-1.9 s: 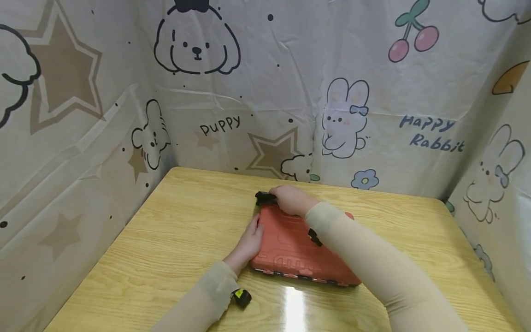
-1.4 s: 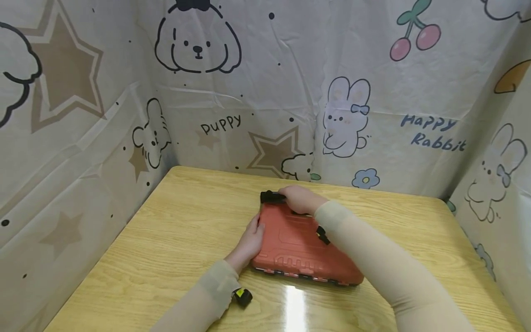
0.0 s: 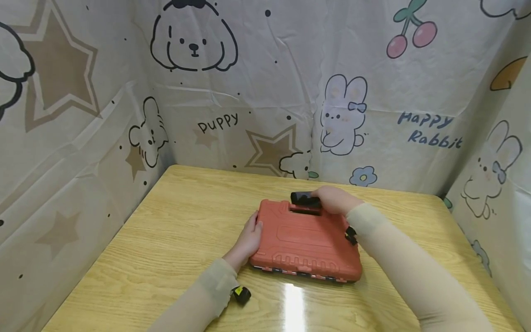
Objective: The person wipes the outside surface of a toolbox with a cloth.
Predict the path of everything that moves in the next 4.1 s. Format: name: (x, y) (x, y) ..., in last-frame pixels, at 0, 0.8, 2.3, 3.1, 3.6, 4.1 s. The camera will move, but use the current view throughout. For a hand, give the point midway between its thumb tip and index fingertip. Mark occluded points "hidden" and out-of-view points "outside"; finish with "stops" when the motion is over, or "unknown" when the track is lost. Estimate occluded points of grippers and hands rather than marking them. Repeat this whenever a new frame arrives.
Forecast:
dark gray folded cloth: (304, 199) (325, 200) (358, 221) (366, 245) (371, 261) (374, 274)
right hand: (307, 201) (327, 201) (350, 224) (354, 249) (358, 269) (359, 285)

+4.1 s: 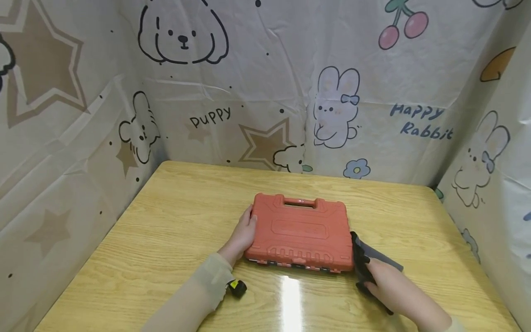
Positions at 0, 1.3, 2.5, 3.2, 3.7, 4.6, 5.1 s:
dark gray folded cloth: (368, 264) (350, 278) (306, 277) (277, 273) (262, 273) (255, 272) (265, 275)
right hand: (352, 275) (329, 287) (286, 283) (262, 277) (251, 275) (244, 274) (253, 275)

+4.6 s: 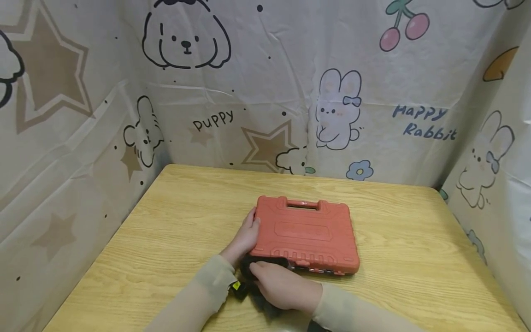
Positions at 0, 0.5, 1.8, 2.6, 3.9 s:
dark gray folded cloth: (259, 275) (269, 278) (300, 282) (316, 269) (317, 212)
right hand: (248, 277) (257, 278) (287, 275) (306, 252) (325, 195)

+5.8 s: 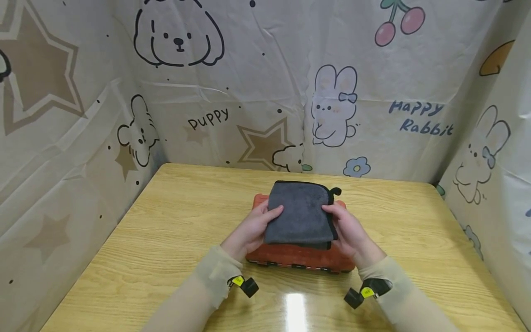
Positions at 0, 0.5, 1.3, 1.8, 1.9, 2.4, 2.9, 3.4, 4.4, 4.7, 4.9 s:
dark gray folded cloth: (300, 213) (283, 207) (245, 198) (236, 197) (233, 197) (224, 192) (249, 199) (246, 202) (243, 219) (242, 224) (241, 228)
left hand: (279, 199) (265, 192) (229, 183) (219, 183) (217, 183) (218, 176) (246, 183) (244, 185) (238, 202) (238, 207) (237, 212)
right hand: (311, 200) (326, 196) (336, 202) (335, 206) (335, 207) unknown

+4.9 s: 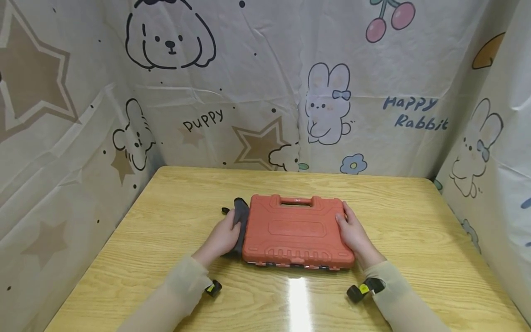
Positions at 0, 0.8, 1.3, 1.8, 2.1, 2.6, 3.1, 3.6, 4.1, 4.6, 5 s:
dark gray folded cloth: (238, 229) (235, 248) (235, 258) (235, 262) (235, 259) (239, 231) (240, 219) (242, 210) (243, 208) (241, 213) (240, 223)
left hand: (235, 213) (233, 230) (230, 237) (228, 239) (230, 235) (237, 214) (241, 203) (241, 195) (240, 192) (240, 197) (238, 206)

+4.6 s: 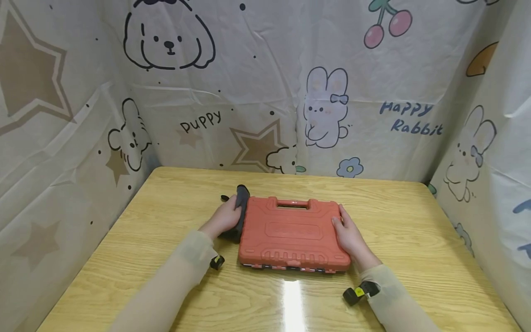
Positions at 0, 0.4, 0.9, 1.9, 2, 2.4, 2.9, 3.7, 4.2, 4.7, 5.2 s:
dark gray folded cloth: (238, 215) (237, 225) (234, 233) (227, 220) (228, 218) (232, 206) (246, 203) (279, 204) (287, 206) (294, 213) (323, 210)
left hand: (237, 199) (235, 209) (234, 217) (220, 202) (219, 200) (224, 190) (233, 183) (262, 184) (267, 188) (271, 194) (268, 197)

